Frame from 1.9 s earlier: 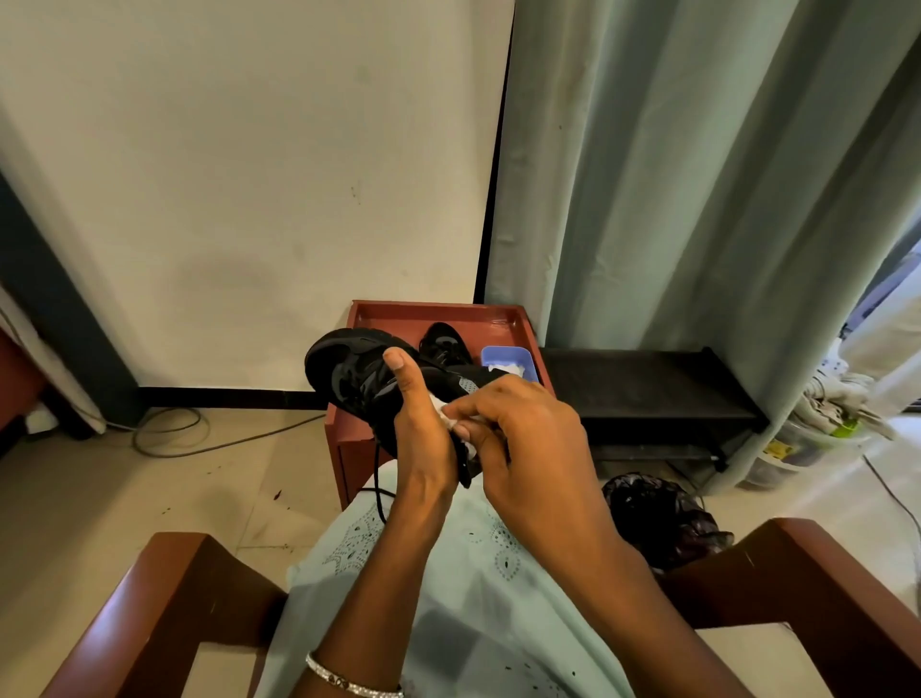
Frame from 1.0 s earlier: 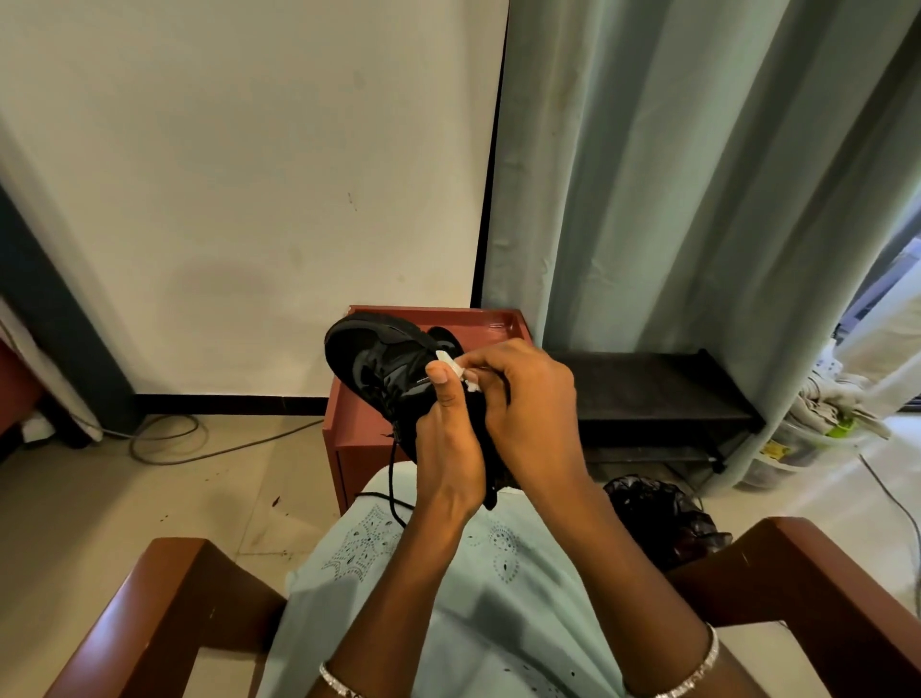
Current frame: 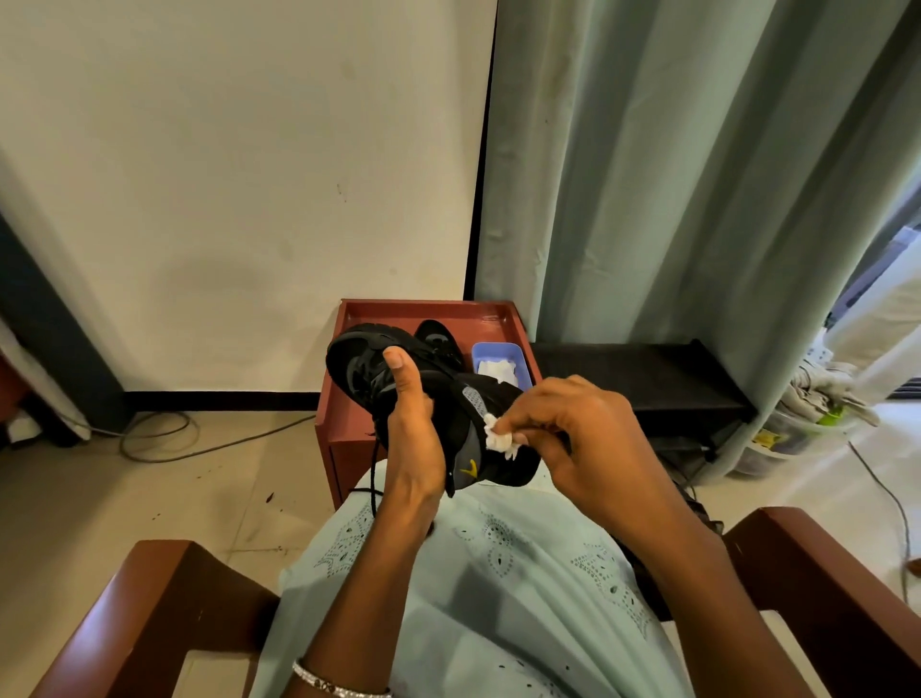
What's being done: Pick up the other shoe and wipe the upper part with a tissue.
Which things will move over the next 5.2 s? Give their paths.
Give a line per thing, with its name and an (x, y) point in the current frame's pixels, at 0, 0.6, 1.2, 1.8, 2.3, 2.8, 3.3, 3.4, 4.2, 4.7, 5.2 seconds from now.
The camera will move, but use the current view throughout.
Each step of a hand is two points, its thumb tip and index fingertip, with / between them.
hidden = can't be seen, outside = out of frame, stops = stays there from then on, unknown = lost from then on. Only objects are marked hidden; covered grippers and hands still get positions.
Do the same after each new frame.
black sneaker: (435, 403) (437, 402) (429, 401) (432, 408) (392, 401) (385, 408) (378, 411) (375, 411) (404, 420) (441, 405) (405, 411)
crumpled white tissue: (501, 439) (516, 432) (518, 431) (501, 374) (444, 423) (485, 407) (486, 393) (467, 403) (468, 422) (465, 434) (477, 395)
left hand: (401, 347)/(412, 377) (399, 333)/(416, 367) (386, 347)/(398, 382) (411, 340)/(489, 362) (393, 346)/(493, 384) (423, 353)/(538, 387) (436, 355)/(529, 383) (422, 357)/(523, 410) (404, 323)/(489, 362) (392, 323)/(477, 365) (405, 324)/(500, 348)
right hand: (524, 432)/(495, 430) (543, 427)/(514, 420) (541, 426)/(525, 420) (526, 370)/(510, 363) (470, 432)/(460, 414) (477, 404)/(454, 398) (483, 383)/(461, 377) (491, 404)/(472, 391) (515, 415)/(490, 411) (502, 427)/(484, 422) (506, 382)/(491, 368)

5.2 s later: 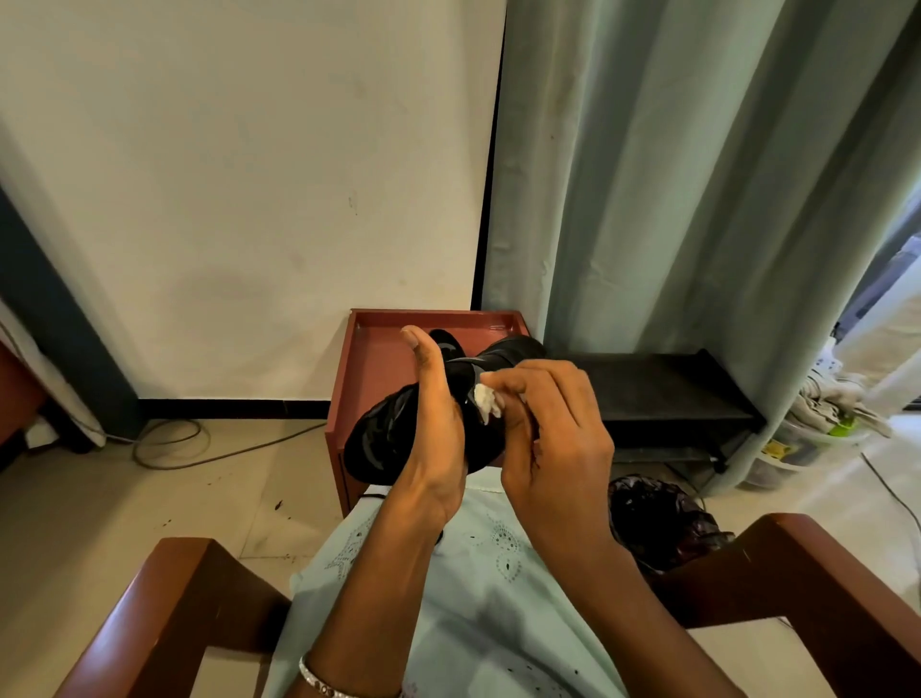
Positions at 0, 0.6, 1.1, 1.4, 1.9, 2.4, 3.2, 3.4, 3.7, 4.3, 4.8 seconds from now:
black sneaker: (417, 414) (417, 416) (424, 409) (421, 404) (452, 407) (423, 395) (415, 392) (415, 396) (409, 397) (421, 389) (445, 400)
crumpled white tissue: (486, 399) (469, 396) (499, 369) (488, 412) (499, 430) (501, 377) (515, 428) (519, 394) (514, 397) (503, 377) (484, 365)
left hand: (418, 331)/(508, 354) (423, 337)/(526, 388) (451, 347)/(549, 376) (438, 342)/(478, 341) (424, 332)/(447, 333) (453, 342)/(528, 339) (438, 340)/(433, 328) (433, 333)/(451, 329) (417, 342)/(451, 324) (455, 327)/(484, 344) (417, 320)/(469, 339)
right hand: (515, 387)/(500, 373) (489, 399)/(483, 381) (519, 365)/(506, 358) (518, 418)/(498, 410) (530, 422)/(507, 420) (544, 386)/(515, 373) (550, 427)/(529, 419) (556, 395)/(531, 387) (549, 402)/(529, 394) (530, 377)/(515, 370) (506, 366)/(497, 351)

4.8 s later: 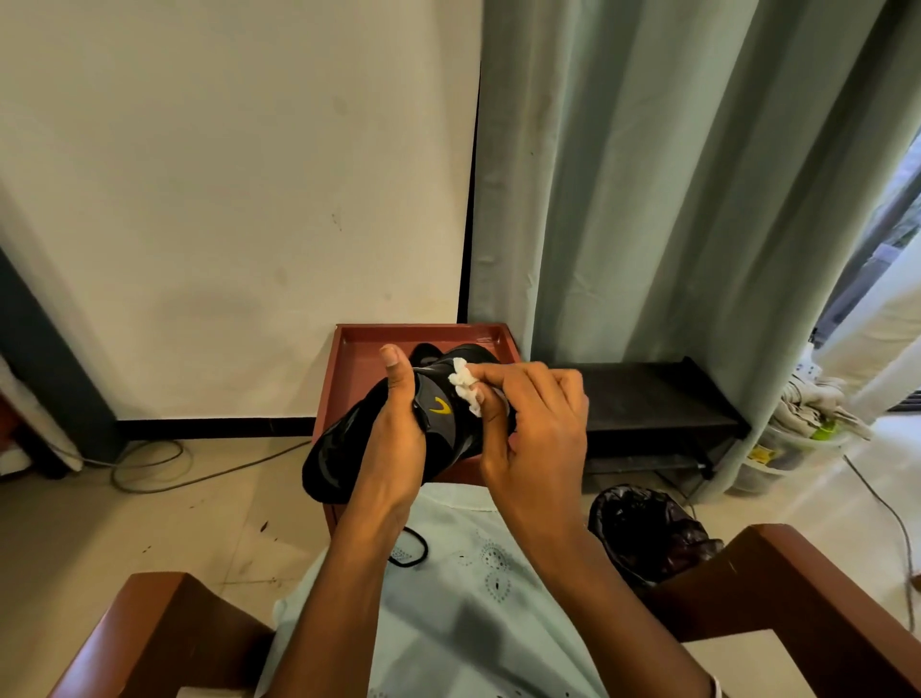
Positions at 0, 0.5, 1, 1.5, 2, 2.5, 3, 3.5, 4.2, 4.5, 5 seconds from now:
black sneaker: (426, 420) (426, 423) (426, 428) (435, 432) (436, 441) (442, 446) (450, 436) (446, 458) (449, 446) (465, 457) (472, 455)
crumpled white tissue: (465, 384) (443, 407) (462, 424) (466, 401) (482, 400) (489, 377) (497, 414) (490, 363) (464, 400) (482, 338) (492, 341)
left hand: (394, 342)/(450, 357) (402, 355)/(485, 377) (393, 351)/(463, 371) (412, 357)/(487, 386) (409, 343)/(459, 369) (414, 334)/(482, 368) (398, 335)/(479, 377) (422, 297)/(475, 332) (426, 291)/(451, 314) (457, 303)/(474, 316) (450, 296)/(472, 311)
right hand: (487, 385)/(478, 369) (455, 409)/(458, 393) (481, 432)/(474, 413) (492, 421)/(481, 404) (524, 403)/(503, 395) (531, 376)/(509, 370) (533, 427)/(515, 413) (521, 376)/(504, 369) (493, 406)/(479, 396) (518, 332)/(498, 325) (526, 354)/(515, 337)

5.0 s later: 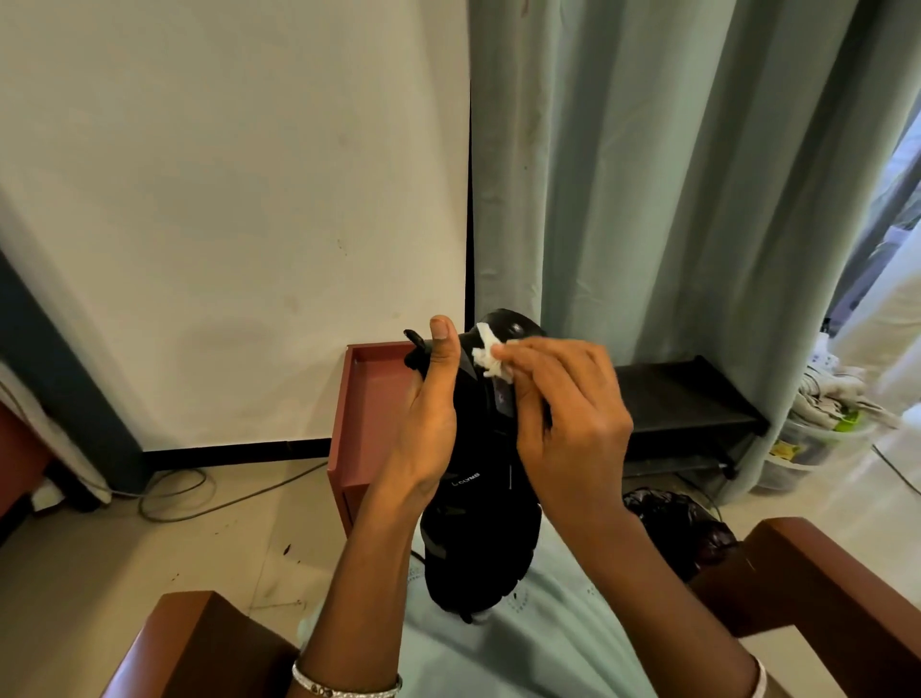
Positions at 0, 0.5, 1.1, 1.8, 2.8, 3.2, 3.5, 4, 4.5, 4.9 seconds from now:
black sneaker: (479, 465) (474, 454) (476, 461) (484, 462) (462, 446) (465, 442) (465, 441) (464, 419) (467, 406) (478, 467)
crumpled white tissue: (491, 354) (492, 361) (499, 363) (513, 342) (498, 428) (483, 402) (497, 423) (447, 425) (445, 424) (439, 356)
left hand: (447, 314)/(472, 326) (428, 305)/(455, 322) (435, 313)/(457, 330) (425, 311)/(454, 326) (363, 310)/(421, 326) (358, 304)/(415, 321) (360, 307)/(423, 324) (385, 295)/(434, 325) (376, 299)/(451, 315) (407, 325)/(497, 349)
right hand: (524, 364)/(513, 349) (525, 366)/(515, 358) (532, 365)/(525, 358) (550, 341)/(539, 331) (518, 437)/(510, 427) (500, 413)/(493, 403) (517, 430)/(505, 424) (472, 429)/(460, 418) (462, 435)/(459, 419) (463, 353)/(452, 345)

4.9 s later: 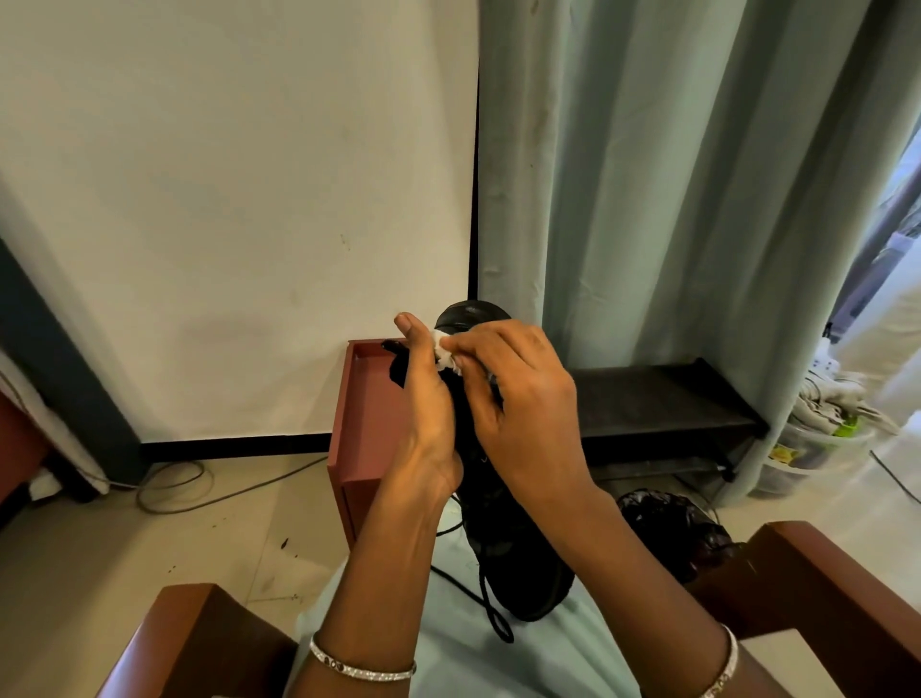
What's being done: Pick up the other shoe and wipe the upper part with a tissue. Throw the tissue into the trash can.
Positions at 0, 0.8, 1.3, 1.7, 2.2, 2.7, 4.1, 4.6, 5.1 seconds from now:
black sneaker: (482, 463) (461, 419) (456, 433) (485, 450) (480, 446) (464, 393) (413, 352) (398, 390) (395, 409)
crumpled white tissue: (445, 351) (448, 442) (464, 444) (479, 387) (483, 395) (440, 403) (545, 356) (491, 378) (473, 386)
left hand: (413, 319)/(504, 345) (366, 300)/(429, 325) (363, 307)/(428, 329) (376, 307)/(431, 333) (363, 305)/(416, 328) (356, 308)/(422, 324) (462, 302)/(445, 316) (406, 412)/(405, 391) (409, 444)/(404, 426)
right hand: (469, 348)/(459, 340) (473, 454)/(464, 441) (492, 444)/(479, 440) (515, 385)/(489, 378) (511, 398)/(495, 387) (470, 403)/(458, 395) (557, 364)/(552, 353) (497, 386)/(491, 371) (476, 395)/(473, 380)

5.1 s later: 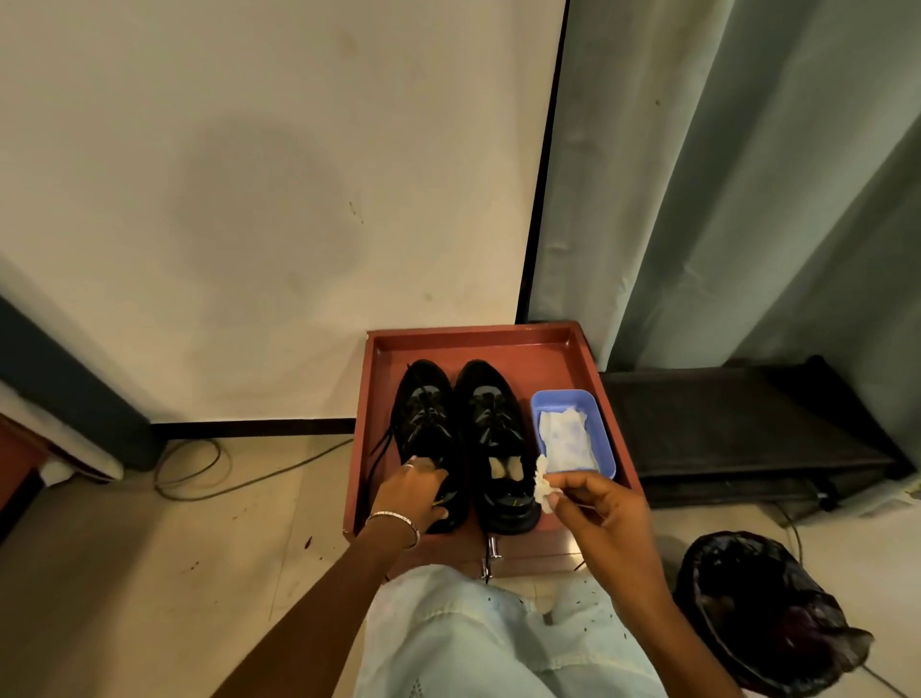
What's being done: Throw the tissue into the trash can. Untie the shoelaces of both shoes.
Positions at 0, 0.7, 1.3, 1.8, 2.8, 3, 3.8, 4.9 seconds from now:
crumpled white tissue: (544, 485) (714, 480) (769, 569) hidden hidden hidden hidden hidden
black shoelace: (492, 420) (492, 420) (492, 420) (492, 420) (492, 420) (492, 420) (486, 415) (554, 493)
left hand: (445, 509)/(439, 478) (693, 475)/(707, 478) (725, 534)/(735, 538) (673, 505)/(687, 510) (469, 485)/(449, 461) (463, 506)/(444, 490) (492, 436)/(471, 416) (472, 417)/(482, 411)
right hand: (549, 498)/(545, 479) (711, 491)/(711, 480) (770, 574)/(784, 579) (763, 546)/(757, 540) (522, 467)/(523, 450) (515, 470)/(517, 463) (491, 413)/(492, 413) (588, 451)/(596, 464)

